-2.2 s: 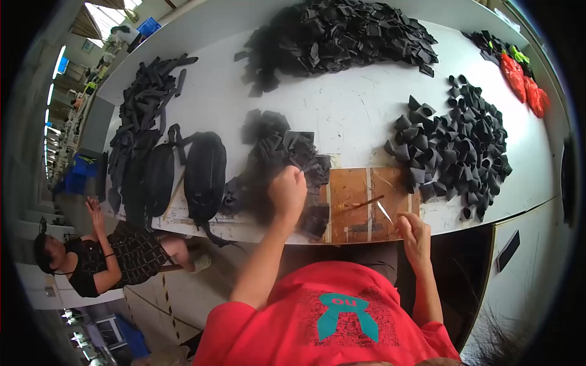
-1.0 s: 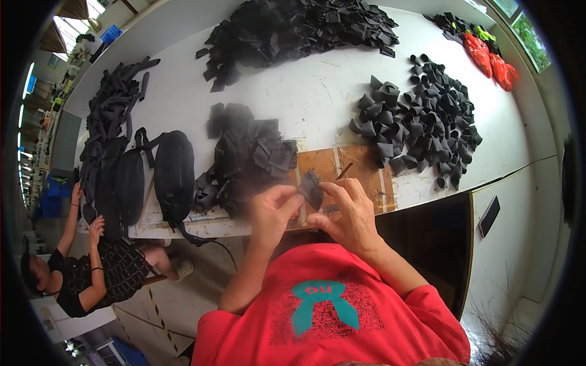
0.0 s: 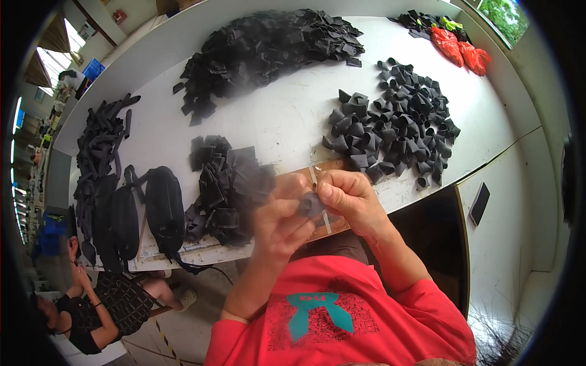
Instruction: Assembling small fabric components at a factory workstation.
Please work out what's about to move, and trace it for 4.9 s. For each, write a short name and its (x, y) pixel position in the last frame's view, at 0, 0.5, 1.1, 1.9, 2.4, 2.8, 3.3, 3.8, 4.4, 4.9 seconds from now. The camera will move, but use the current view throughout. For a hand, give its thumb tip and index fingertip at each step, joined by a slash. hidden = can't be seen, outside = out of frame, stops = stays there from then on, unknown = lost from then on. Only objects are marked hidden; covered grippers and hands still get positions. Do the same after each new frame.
small black fabric piece: (310, 205) (313, 189) (303, 191) (315, 182) (315, 169) (317, 169) (320, 165) stops
left hand: (294, 196)/(300, 182) (301, 184)/(286, 157) (281, 193)/(286, 189) (319, 186)/(315, 184) (238, 219)/(237, 222) (236, 237)/(234, 241) (236, 232)/(233, 237) stops
right hand: (322, 186)/(318, 202) (320, 180)/(324, 177) (317, 197)/(318, 191) (325, 187)/(324, 176) (328, 168)/(337, 175) (330, 169)/(341, 178) (332, 166)/(340, 174) (334, 163)/(339, 170) (332, 166)/(337, 165) (332, 167)/(337, 162)

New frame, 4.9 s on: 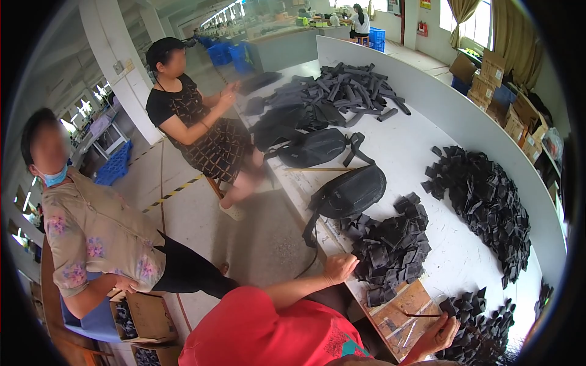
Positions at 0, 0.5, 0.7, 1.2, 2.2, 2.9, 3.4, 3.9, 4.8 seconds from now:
left hand: (358, 262)/(353, 262) (347, 260)/(345, 254) (304, 258)/(302, 251) (267, 268)/(256, 257) (271, 278)/(277, 278) (275, 191)/(286, 189) (291, 272)/(292, 273) (279, 235)/(308, 234) (335, 260)/(357, 268)
right hand: (447, 315)/(450, 316) (419, 342)/(444, 335) (384, 313)/(403, 305) (386, 301)/(392, 294) (395, 294)/(399, 290) (395, 293)/(401, 289) (393, 292)/(398, 287) (377, 277)/(391, 251) (385, 225)/(411, 160)

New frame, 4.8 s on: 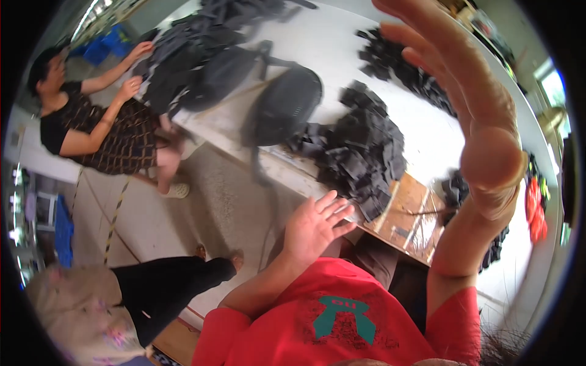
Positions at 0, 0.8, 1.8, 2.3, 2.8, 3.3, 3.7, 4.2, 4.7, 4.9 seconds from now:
small black fabric piece: hidden (374, 200) (388, 231) (405, 230) (400, 233) (407, 219) (401, 225) (420, 231) (450, 211) (452, 208)
left hand: (308, 197)/(337, 193) (349, 220)/(348, 212) (373, 223)/(370, 223) (394, 227)/(395, 226) (393, 226)/(393, 226) (397, 225)/(397, 221) (399, 221)/(401, 219) (413, 223)/(416, 220) (442, 202)/(450, 199) (448, 209)/(454, 199)
right hand: (555, 171)/(397, 11) (366, 209)/(376, 201) (398, 239)/(410, 222) (412, 222)/(406, 226) (405, 221)/(400, 225) (403, 232)/(408, 228) (400, 233)/(404, 228) (431, 230)/(425, 237) (464, 204)/(452, 213) (463, 202)/(449, 212)

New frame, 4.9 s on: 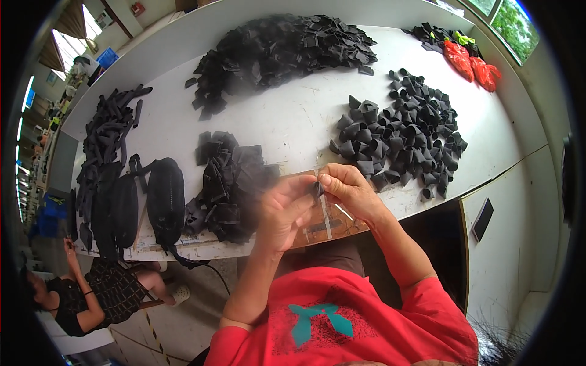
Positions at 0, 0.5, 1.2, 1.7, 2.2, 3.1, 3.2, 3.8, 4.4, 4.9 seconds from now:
small black fabric piece: (317, 189) (308, 189) (311, 190) (302, 181) (313, 185) (313, 188) (313, 189) (318, 187) (367, 128) hidden
left hand: (309, 196)/(312, 179) (291, 189)/(295, 175) (300, 190)/(298, 173) (280, 181)/(284, 176) (308, 186)/(308, 172) (309, 187)/(313, 179) (308, 187)/(312, 180) (314, 188)/(316, 182) (277, 190)/(276, 184) (273, 184)/(272, 183)
right hand: (322, 174)/(322, 191) (319, 169)/(319, 186) (317, 179)/(320, 192) (313, 196)/(318, 177) (320, 195)/(320, 179) (319, 196)/(323, 185) (320, 195)/(323, 184) (319, 196)/(322, 187) (375, 138)/(372, 144) (335, 214)/(334, 213)

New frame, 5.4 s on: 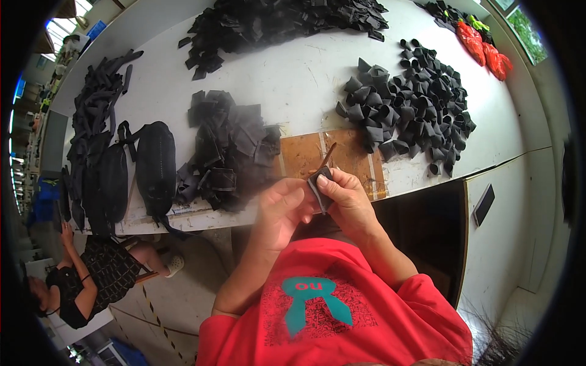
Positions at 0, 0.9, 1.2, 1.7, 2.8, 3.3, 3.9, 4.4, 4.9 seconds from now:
small black fabric piece: (320, 188) (309, 174) (311, 189) (324, 155) (322, 153) (342, 141) (335, 134) (401, 99) hidden
left hand: (300, 189)/(305, 184) (303, 183)/(299, 178) (304, 190)/(303, 179) (309, 150)/(312, 146) (309, 157)/(307, 138) (340, 141)/(340, 137) (333, 143)/(326, 142) (245, 187)/(244, 188) (182, 221)/(183, 218)
right hand: (321, 178)/(314, 187) (320, 183)/(320, 177) (323, 183)/(323, 191) (330, 137)/(328, 157) (337, 157)/(341, 155) (349, 142)/(355, 143) (348, 131)/(354, 137) (399, 120)/(405, 103) (399, 129)/(393, 130)

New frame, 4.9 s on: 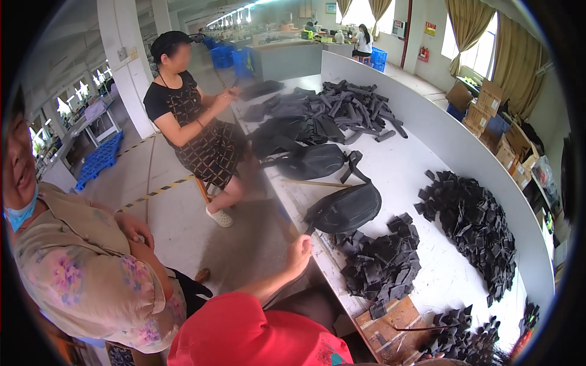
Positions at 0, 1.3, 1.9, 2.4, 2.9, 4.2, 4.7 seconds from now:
left hand: (310, 241)/(310, 240) (344, 256)/(343, 251) (344, 258)/(343, 255) (343, 259)/(343, 255) stops

